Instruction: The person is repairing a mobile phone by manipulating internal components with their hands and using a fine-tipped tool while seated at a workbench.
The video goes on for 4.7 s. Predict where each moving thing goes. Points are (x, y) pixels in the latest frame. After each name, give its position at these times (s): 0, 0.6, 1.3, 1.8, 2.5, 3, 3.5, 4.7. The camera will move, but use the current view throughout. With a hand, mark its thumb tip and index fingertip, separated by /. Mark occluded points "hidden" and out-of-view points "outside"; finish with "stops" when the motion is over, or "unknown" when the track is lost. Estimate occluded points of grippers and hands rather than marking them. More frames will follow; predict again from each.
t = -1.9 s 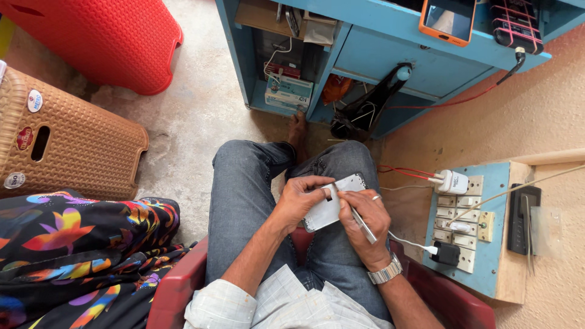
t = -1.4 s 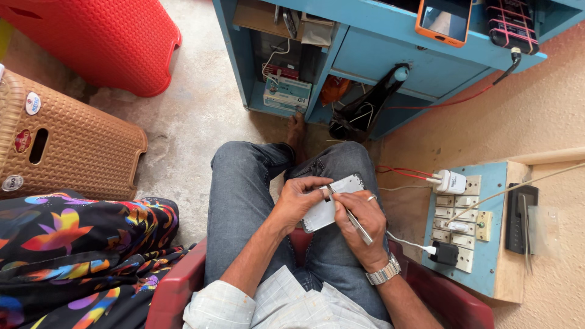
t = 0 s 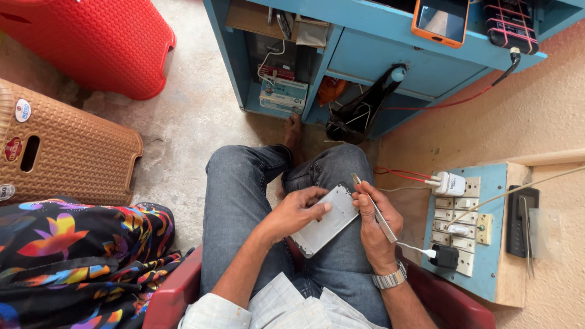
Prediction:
silver phone mid-frame: (324, 221) (341, 211) (340, 210) (339, 211) (311, 218) stops
slim metal utility knife: (377, 211) (364, 205) (347, 207) (348, 208) (356, 206) (358, 207) (352, 208) (353, 210)
left hand: (329, 207)/(331, 200) (338, 203)/(327, 174) (336, 203)/(326, 170) (335, 204)/(326, 169) (318, 206)/(331, 175) (320, 202)/(323, 174) (318, 202)/(323, 181) (318, 202)/(323, 181)
right hand: (361, 196)/(361, 183) (347, 188)/(351, 178) (331, 193)/(333, 180) (332, 193)/(334, 180) (335, 197)/(333, 185) (338, 195)/(338, 183) (333, 197)/(334, 185) (333, 197)/(333, 187)

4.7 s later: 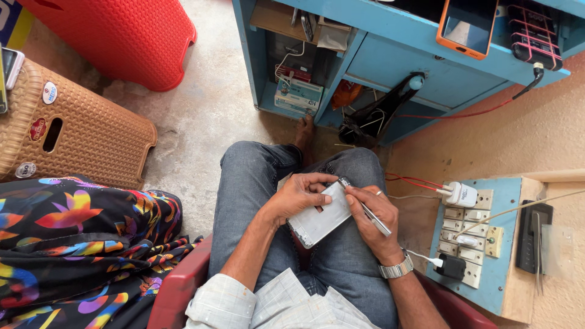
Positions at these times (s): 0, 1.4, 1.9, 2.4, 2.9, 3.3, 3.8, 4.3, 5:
silver phone mid-frame: (321, 213) (321, 212) (321, 212) (328, 244) (350, 279) (362, 290) (353, 287) (356, 274) (362, 227)
slim metal utility knife: (367, 211) (364, 214) (362, 214) (381, 240) (396, 275) (395, 288) (385, 280) (399, 255) (414, 210)
left hand: (332, 201)/(337, 181) (331, 201)/(337, 180) (332, 199)/(337, 180) (332, 233)/(336, 210) (355, 255)/(353, 255) (358, 266)/(358, 264) (347, 266)/(344, 263) (364, 244)/(360, 244) (365, 192)/(360, 194)
right hand: (348, 197)/(348, 187) (343, 199)/(343, 189) (340, 204)/(341, 192) (362, 224)/(360, 214) (372, 263)/(372, 256) (374, 277)/(375, 270) (360, 269)/(359, 262) (376, 246)/(371, 242) (389, 197)/(383, 192)

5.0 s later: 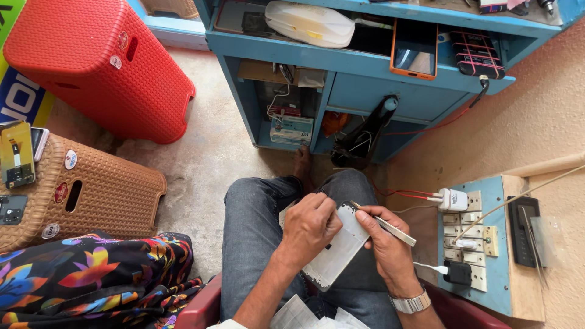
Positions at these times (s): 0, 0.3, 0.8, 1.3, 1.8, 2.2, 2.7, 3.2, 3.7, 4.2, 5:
silver phone mid-frame: (336, 245) (339, 244) (346, 233) (348, 233) (343, 236) (343, 230) (345, 230) (340, 229) (341, 229) (339, 222) (335, 225)
slim metal utility knife: (385, 225) (390, 222) (404, 216) (406, 217) (400, 218) (394, 221) (394, 221) (402, 218) (402, 219) (391, 232) (362, 233)
left hand: (334, 213)/(328, 215) (333, 209)/(330, 211) (314, 201)/(310, 209) (336, 198)/(338, 202) (346, 205)/(345, 210) (338, 206)/(347, 204) (338, 207)/(350, 202) (328, 205)/(335, 210) (322, 218)/(338, 207) (333, 210)/(337, 201) (332, 216)/(335, 205)
right hand: (361, 214)/(357, 211) (366, 212)/(362, 207) (381, 204)/(376, 199) (381, 203)/(376, 198) (375, 206)/(371, 200) (369, 207)/(368, 201) (371, 207)/(370, 201) (378, 205)/(374, 200) (378, 205)/(374, 201) (380, 213)/(381, 196) (345, 220)/(344, 212)

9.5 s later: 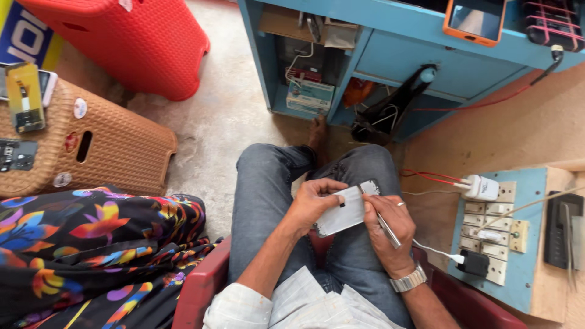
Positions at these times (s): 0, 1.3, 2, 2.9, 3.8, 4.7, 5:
slim metal utility knife: (380, 219) (381, 218) (389, 216) (367, 221) (389, 210) (389, 208) (408, 201)
right hand: (366, 203)/(366, 194) (369, 203)/(370, 195) (375, 201)/(377, 191) (354, 206)/(354, 197) (376, 198)/(371, 189) (379, 197)/(373, 188) (413, 192)/(397, 176)

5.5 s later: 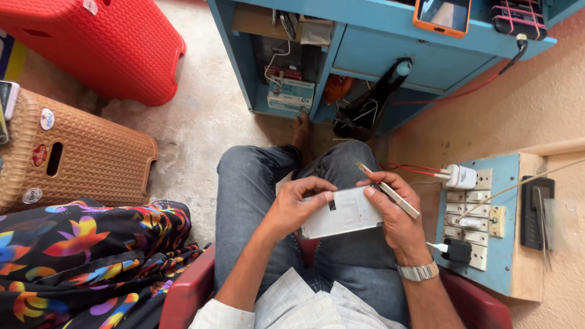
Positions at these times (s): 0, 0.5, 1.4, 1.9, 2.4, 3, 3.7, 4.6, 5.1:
silver phone mid-frame: (341, 212) (344, 219) (348, 212) (355, 212) (354, 202) (349, 201) (349, 204) (339, 231) (343, 231)
slim metal utility knife: (388, 190) (394, 198) (391, 201) (393, 202) (386, 201) (379, 208) (378, 209) (380, 204) (385, 201)
left hand: (332, 196)/(334, 191) (340, 205)/(344, 196) (348, 200)/(346, 198) (352, 207)/(349, 204) (349, 205)/(346, 201) (351, 211)/(346, 202) (348, 216)/(349, 205) (347, 205)/(343, 209) (345, 207)/(346, 201)
right hand: (368, 190)/(368, 175) (372, 197)/(374, 182) (370, 199)/(372, 189) (372, 202)/(375, 189) (369, 202)/(374, 185) (364, 201)/(373, 190) (363, 207)/(373, 193) (359, 206)/(363, 193) (364, 201)/(367, 189)

